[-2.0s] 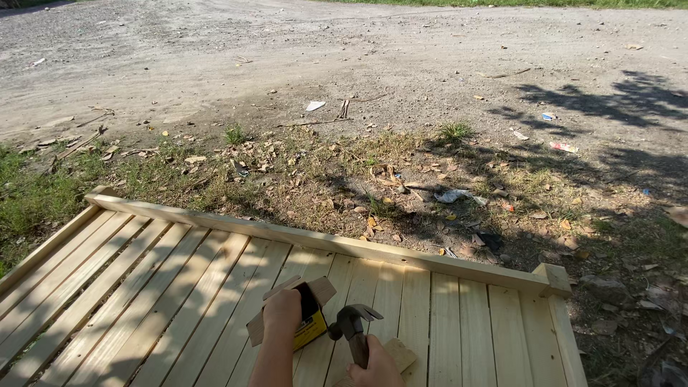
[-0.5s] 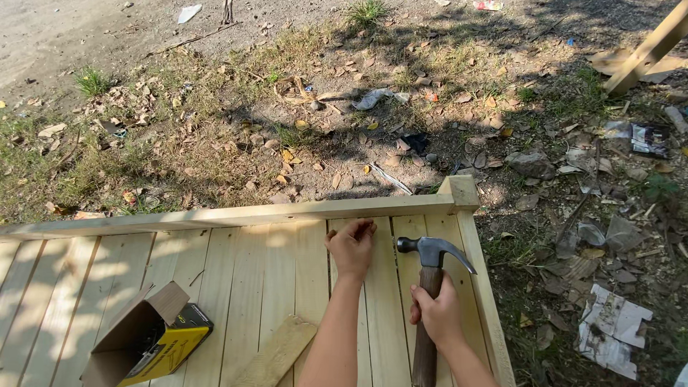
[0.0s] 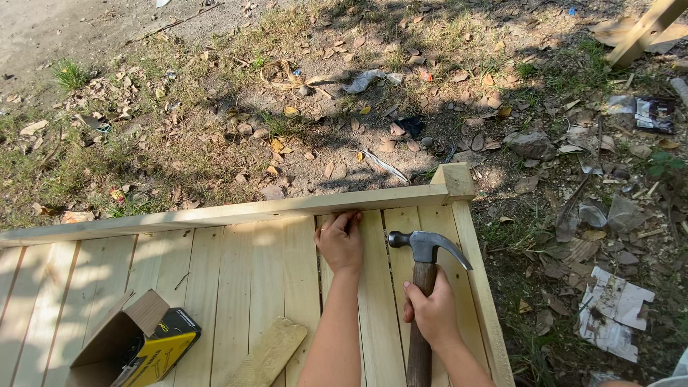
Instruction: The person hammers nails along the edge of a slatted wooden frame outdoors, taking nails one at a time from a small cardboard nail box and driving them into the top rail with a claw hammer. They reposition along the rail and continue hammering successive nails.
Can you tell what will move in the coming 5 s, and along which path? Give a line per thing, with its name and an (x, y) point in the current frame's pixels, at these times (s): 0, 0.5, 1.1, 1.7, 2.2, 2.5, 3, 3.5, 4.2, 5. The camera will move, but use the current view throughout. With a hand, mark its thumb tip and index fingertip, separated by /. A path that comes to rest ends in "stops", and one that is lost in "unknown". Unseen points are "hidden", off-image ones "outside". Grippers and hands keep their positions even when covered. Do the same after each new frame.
claw hammer: (424, 279) (425, 279) (429, 276) (403, 242) (415, 259) (414, 256) (416, 247) (411, 241) (402, 242) (375, 258)
small metal nail: (354, 217) (353, 219) (360, 218) (365, 217) (366, 216) (368, 221) hidden hidden hidden hidden
left hand: (358, 215)/(357, 215) (359, 215)/(359, 216) (365, 218)/(363, 218) (367, 218)/(366, 218) (369, 215)/(365, 212) (368, 264)/(361, 239) (375, 275)/(370, 246) (377, 276)/(372, 247) (378, 274)/(373, 245) (286, 294)/(287, 284)
right hand: (407, 283)/(415, 279) (408, 282)/(416, 278) (411, 281)/(418, 273) (388, 245)/(400, 227) (403, 261)/(419, 245) (402, 256)/(418, 248) (400, 247)/(413, 232) (395, 242)/(407, 222) (389, 243)/(401, 229) (360, 260)/(375, 264)

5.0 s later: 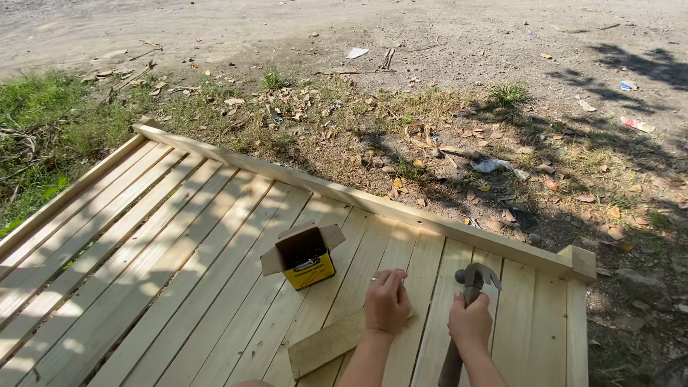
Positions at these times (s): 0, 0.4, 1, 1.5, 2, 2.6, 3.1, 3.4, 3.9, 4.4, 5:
claw hammer: (471, 299) (371, 287) (388, 293) (415, 304) (482, 319) (477, 297) (480, 298) (480, 298) (479, 299) (479, 298) (476, 289)
small metal nail: hidden hidden hidden (305, 243) (395, 252) (437, 245) (438, 247) (438, 247) (438, 248) (443, 249) (443, 252)
left hand: (398, 283)/(404, 276) (311, 249)/(313, 243) (309, 248)/(315, 245) (305, 244)/(307, 235) (398, 252)/(401, 249) (441, 243)/(439, 243) (435, 250)/(439, 246) (437, 248)/(438, 247) (437, 249)/(438, 248) (443, 250)/(445, 248) (447, 251)/(441, 243)
right hand: (458, 293)/(467, 304) (359, 283)/(362, 287) (376, 285)/(377, 291) (406, 296)/(404, 303) (470, 311)/(472, 322) (467, 290)/(478, 295) (471, 291)/(483, 291) (471, 292)/(482, 293) (470, 291)/(483, 292) (470, 292)/(481, 295) (466, 282)/(478, 284)

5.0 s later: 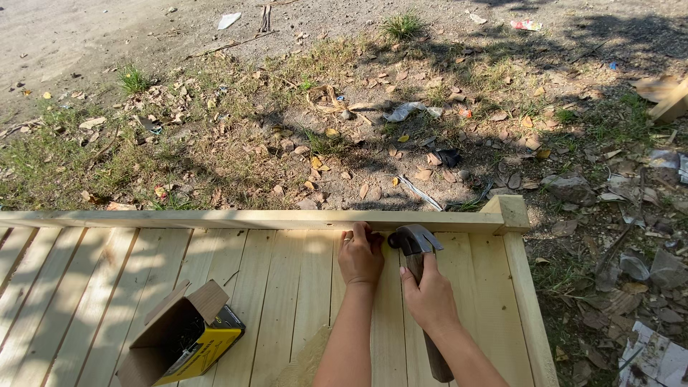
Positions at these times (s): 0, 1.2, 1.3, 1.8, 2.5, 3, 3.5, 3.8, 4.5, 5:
claw hammer: (417, 270) (413, 264) (411, 262) (411, 267) (425, 278) (421, 268) (435, 257) (425, 271) (411, 280) (404, 315)
short wooden plank offcut: (305, 362) (305, 362) (305, 362) (305, 362) (305, 362) (305, 362) (305, 362) (305, 362) (305, 362) (293, 371)
left hand: (378, 234)/(368, 228) (380, 233)/(375, 228) (382, 236)/(375, 229) (380, 233)/(373, 227) (379, 255)/(380, 247) (387, 283)/(379, 258) (390, 284)/(382, 259) (391, 280)/(382, 254) (372, 322)/(368, 299) (316, 367)/(296, 312)
right hand: (405, 268)/(418, 262) (399, 260)/(415, 245) (397, 260)/(414, 250) (398, 264)/(414, 244) (415, 275)/(431, 266) (408, 267)/(422, 248) (415, 257)/(427, 243) (412, 270)/(426, 260) (393, 276)/(415, 262) (380, 326)/(386, 324)

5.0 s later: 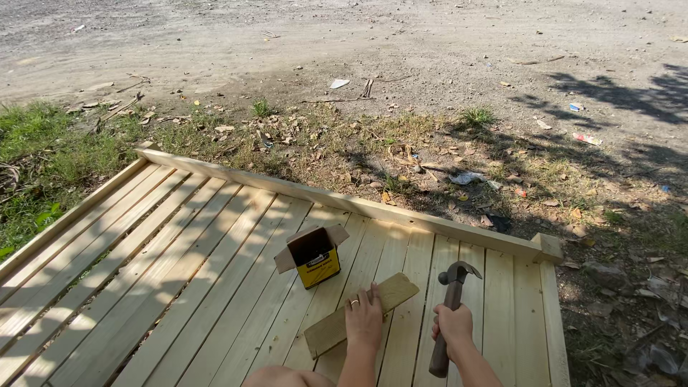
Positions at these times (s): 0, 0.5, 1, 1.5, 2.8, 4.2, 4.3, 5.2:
claw hammer: (453, 298) (370, 270) (372, 225) (450, 203) (423, 203) (446, 234) (437, 232) (375, 218)
short wooden plank offcut: (360, 315) (201, 345) (208, 380) stops
left hand: (373, 323)/(370, 278) (236, 312)/(223, 286) (268, 288)/(252, 271) (409, 242)/(399, 225) (344, 244)/(331, 217) (381, 273)/(376, 249) (384, 273)/(379, 247) (378, 216)/(383, 233)
right hand: (433, 301)/(437, 303) (358, 289)/(365, 280) (386, 253)/(389, 237) (456, 237)/(468, 222) (409, 213)/(417, 216) (427, 249)/(436, 249) (422, 248)/(431, 246) (394, 218)/(396, 204)

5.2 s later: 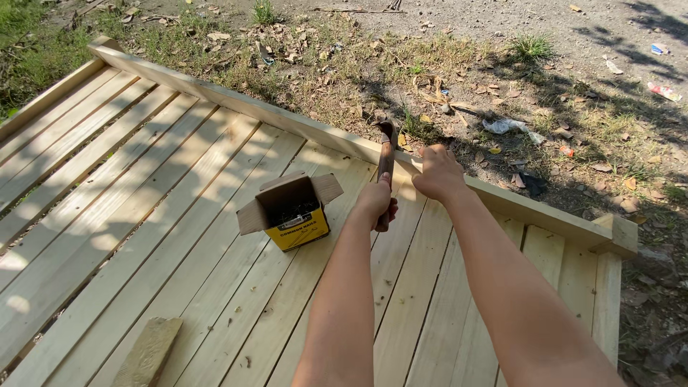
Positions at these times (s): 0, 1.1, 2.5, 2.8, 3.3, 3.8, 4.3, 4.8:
claw hammer: (386, 168) (391, 184) (433, 181) (410, 206) (391, 220) (403, 230) (433, 254) (460, 264)
small metal nail: hidden hidden hidden hidden hidden hidden (372, 199) (425, 194)
left hand: (389, 165)/(394, 188) (391, 186)/(393, 208) (383, 192)/(387, 199) (293, 210)/(294, 203) (302, 206)/(305, 208) (295, 217)/(296, 211) (368, 203)/(372, 198) (432, 197)/(431, 187)
right hand: (410, 171)/(416, 152) (423, 188)/(430, 172) (419, 186)/(419, 180) (390, 217)/(393, 206) (372, 234)/(373, 224) (383, 241)/(384, 233) (415, 253)/(417, 253) (442, 259)/(442, 265)

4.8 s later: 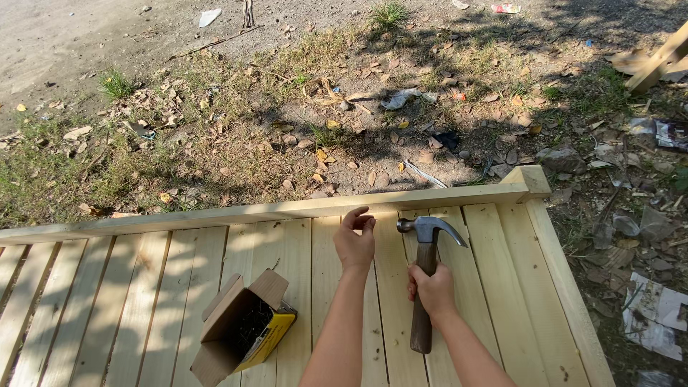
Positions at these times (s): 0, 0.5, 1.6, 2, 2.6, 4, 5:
claw hammer: (426, 263) (428, 268) (424, 260) (415, 254) (426, 261) (431, 248) (336, 284)
small metal nail: (365, 216) (373, 220) (380, 221) (381, 221) (373, 221) hidden hidden
left hand: (373, 216)/(368, 207) (376, 222)/(367, 218) (383, 223)/(373, 218) (384, 224)/(373, 220) (373, 226)/(371, 223) (389, 265)/(384, 240) (269, 296)/(269, 293)
right hand: (410, 266)/(412, 271) (412, 273)/(414, 277) (414, 256)/(415, 273) (400, 247)/(409, 258) (415, 257)/(424, 270) (418, 243)/(420, 261) (323, 279)/(331, 298)

